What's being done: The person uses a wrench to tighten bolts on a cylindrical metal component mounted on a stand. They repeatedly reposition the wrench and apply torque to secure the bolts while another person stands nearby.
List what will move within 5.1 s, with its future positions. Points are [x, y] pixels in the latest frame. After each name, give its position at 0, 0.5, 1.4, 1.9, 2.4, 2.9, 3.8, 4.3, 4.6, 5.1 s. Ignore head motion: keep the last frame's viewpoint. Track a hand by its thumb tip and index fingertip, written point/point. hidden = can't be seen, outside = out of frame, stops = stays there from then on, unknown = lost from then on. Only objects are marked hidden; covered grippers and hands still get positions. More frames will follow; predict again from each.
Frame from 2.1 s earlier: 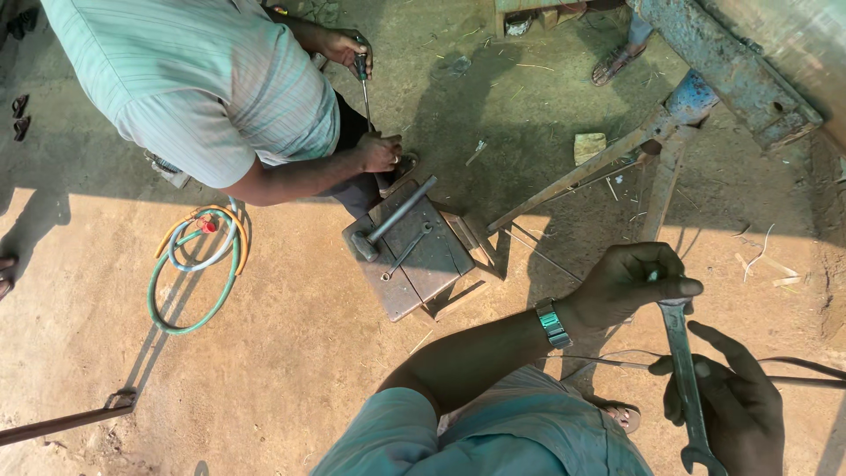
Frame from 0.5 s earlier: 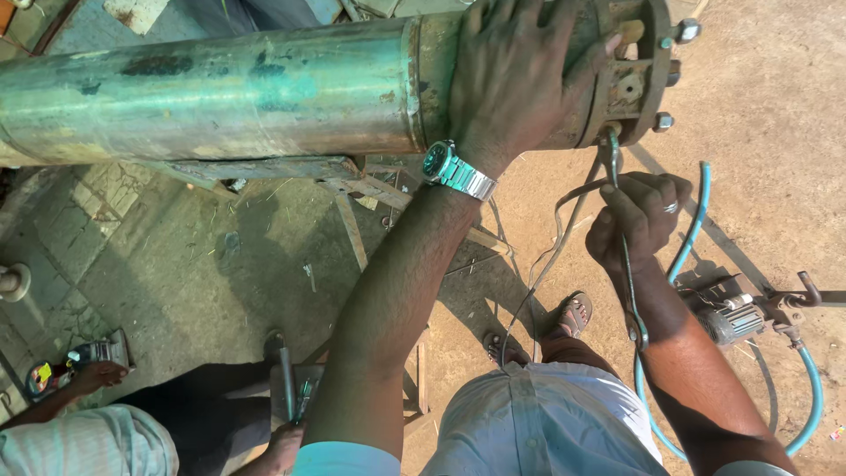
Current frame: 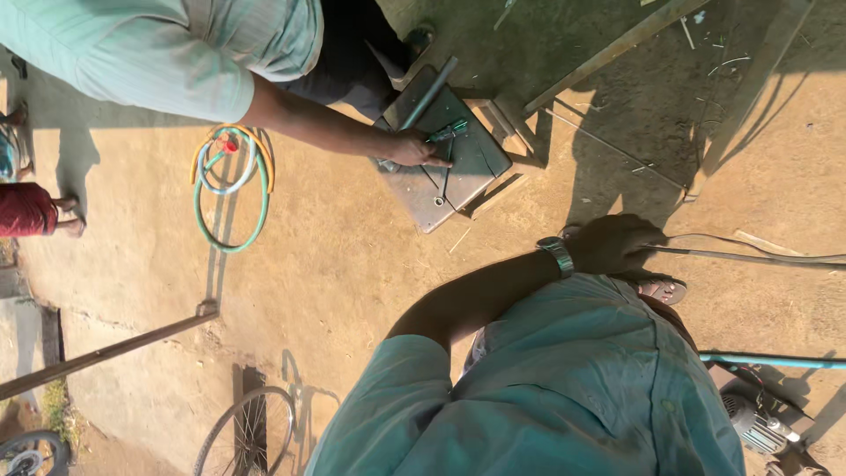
double open-ended steel wrench: outside [814, 267] [719, 224] [678, 191] [471, 134] [469, 158] stops
dark combination wrench with ring end: [446, 169] [446, 169] [453, 165] [460, 171] [461, 255] [535, 221] outside outside outside outside
left hand: [660, 259]/[675, 242] [459, 177]/[452, 168] [479, 158]/[457, 163] [481, 169]/[478, 182] [465, 256]/[471, 262] [537, 248]/[539, 247] unknown

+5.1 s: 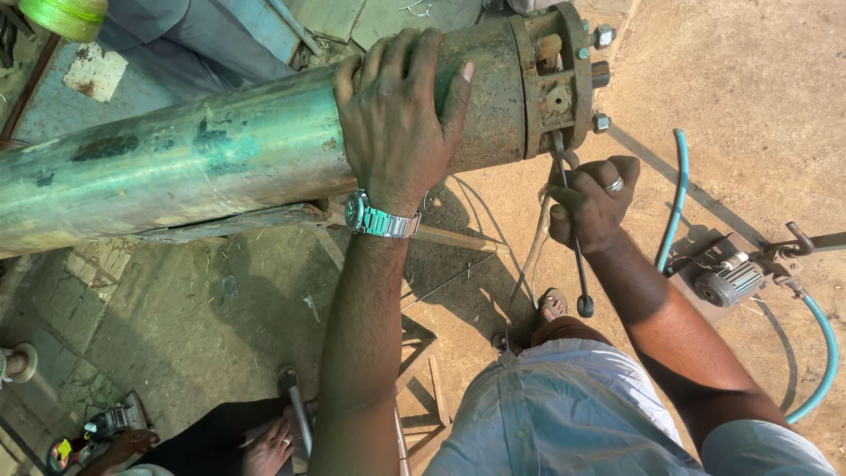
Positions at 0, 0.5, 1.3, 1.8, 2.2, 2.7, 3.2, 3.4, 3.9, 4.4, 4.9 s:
dark combination wrench with ring end: [572, 225] [626, 254] [569, 186] [560, 231] [560, 262] [517, 211] [538, 233] [573, 238] [535, 219] [570, 243] [548, 232]
left hand: [468, 71]/[428, 30] [472, 64]/[433, 22] [475, 58]/[435, 18] [459, 69]/[419, 25] [450, 79]/[410, 33] [450, 84]/[409, 37] [453, 84]/[414, 35] [456, 79]/[416, 31] [460, 82]/[418, 32] [462, 78]/[419, 30] [464, 87]/[422, 38]
right hand: [544, 187]/[549, 181] [595, 186]/[594, 199] [536, 165]/[539, 163] [532, 173]/[541, 175] [539, 200]/[538, 204] [497, 172]/[499, 174] [519, 181]/[523, 178] [528, 175]/[531, 165] [515, 177]/[519, 180] [536, 178]/[538, 178] [524, 192]/[530, 192]

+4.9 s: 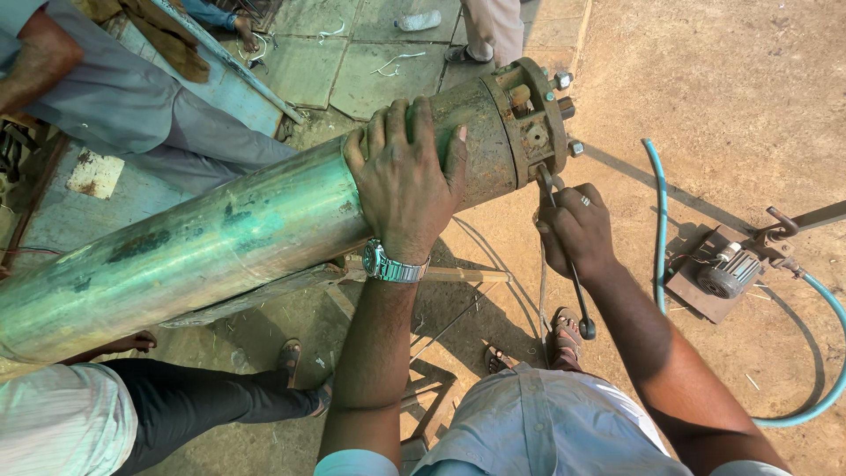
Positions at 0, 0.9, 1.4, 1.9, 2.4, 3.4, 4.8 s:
dark combination wrench with ring end: [564, 247] [722, 253] [604, 66] [602, 46] [592, 55] [530, 235] [522, 228]
left hand: [462, 133]/[417, 98] [458, 126]/[415, 91] [464, 112]/[421, 74] [476, 97]/[431, 70] [473, 93]/[428, 67] [451, 138]/[409, 103] [446, 130]/[404, 100]
right hand: [533, 215]/[539, 214] [630, 206]/[621, 232] [565, 46]/[545, 65] [581, 36]/[563, 62] [580, 41]/[557, 56] [514, 215]/[513, 207] [504, 205]/[506, 205]

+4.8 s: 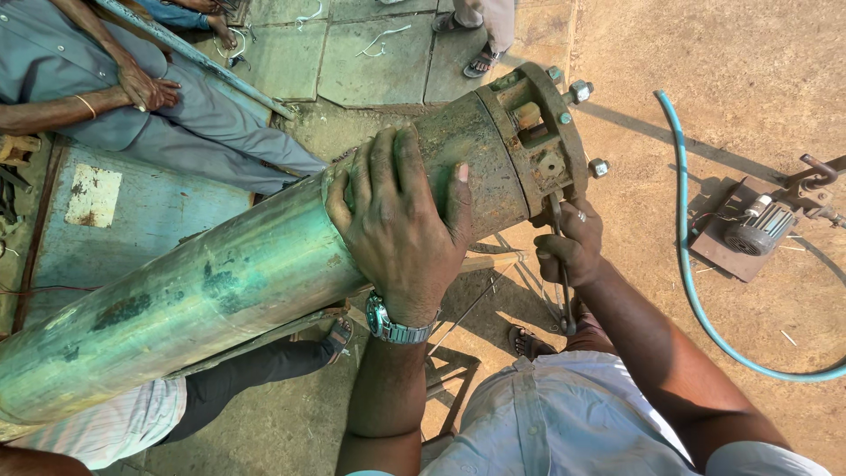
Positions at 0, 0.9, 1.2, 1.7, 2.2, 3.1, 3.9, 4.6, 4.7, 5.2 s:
dark combination wrench with ring end: [562, 263] [579, 285] [582, 298] [585, 294] [600, 338] [598, 288] [580, 272] [584, 266] [590, 271] [595, 278]
left hand: [461, 163]/[403, 129] [566, 223]/[559, 206] [550, 217]/[543, 218] [538, 229]/[523, 73] [540, 233]/[513, 78] [590, 236]/[532, 112] [562, 229]/[539, 110] [574, 216]/[535, 108] [573, 216]/[534, 108] [588, 223]/[537, 109]
right hand: [537, 236]/[540, 235] [611, 267]/[607, 234] [626, 316]/[582, 260] [606, 370]/[619, 369] [635, 453]/[670, 474] [609, 339]/[620, 310] [577, 293]/[581, 257] [591, 315]/[605, 281] [599, 328]/[612, 288] [610, 340]/[618, 284]

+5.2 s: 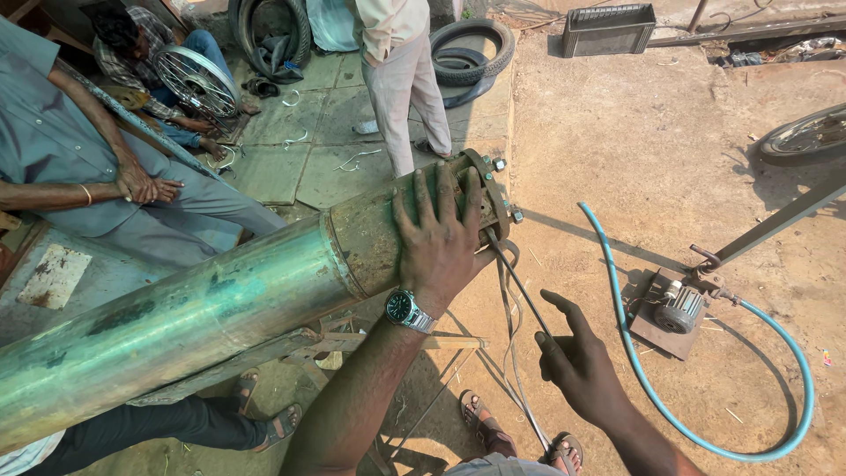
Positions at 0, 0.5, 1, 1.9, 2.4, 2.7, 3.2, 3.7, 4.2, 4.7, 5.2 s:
dark combination wrench with ring end: [524, 294] [536, 297] [548, 282] [529, 299] [529, 274] [520, 288] [503, 284] [497, 281] [514, 287] [533, 293] [536, 287]
left hand: [513, 249]/[469, 167] [512, 245]/[468, 169] [514, 239]/[463, 168] [507, 241]/[468, 171] [507, 231]/[462, 165] [499, 235]/[456, 166] [489, 241]/[458, 166] [488, 242]/[458, 168] [493, 223]/[457, 168] [504, 237]/[460, 175] [509, 232]/[460, 165]
right hand: [539, 340]/[541, 300] [542, 325]/[567, 350] [572, 330]/[573, 293] [545, 336]/[550, 318] [551, 309]/[541, 255] [535, 340]/[536, 303] [504, 304]/[508, 276] [498, 305]/[501, 278] [514, 340]/[528, 310] [563, 330]/[570, 339] [558, 335]/[561, 301]

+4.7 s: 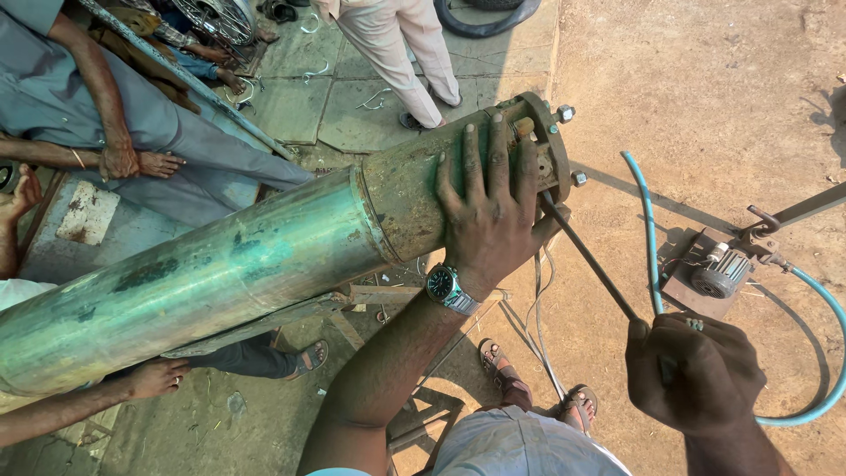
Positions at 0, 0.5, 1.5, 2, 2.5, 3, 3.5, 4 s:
dark combination wrench with ring end: [604, 278] [605, 268] [570, 271] [595, 298] [618, 294] [590, 291] [586, 291] [577, 283]
left hand: [570, 208]/[526, 130] [576, 201]/[527, 118] [570, 218]/[537, 133] [581, 227]/[538, 142] [580, 224]/[536, 143] [591, 229]/[542, 141] [584, 234]/[549, 140] [577, 209]/[543, 139]
right hand: [638, 322]/[648, 336] [627, 324]/[637, 288] [575, 311]/[583, 286] [603, 364]/[628, 346] [647, 326]/[660, 326] [604, 350]/[612, 321] [594, 336]/[603, 309] [571, 328]/[571, 342]

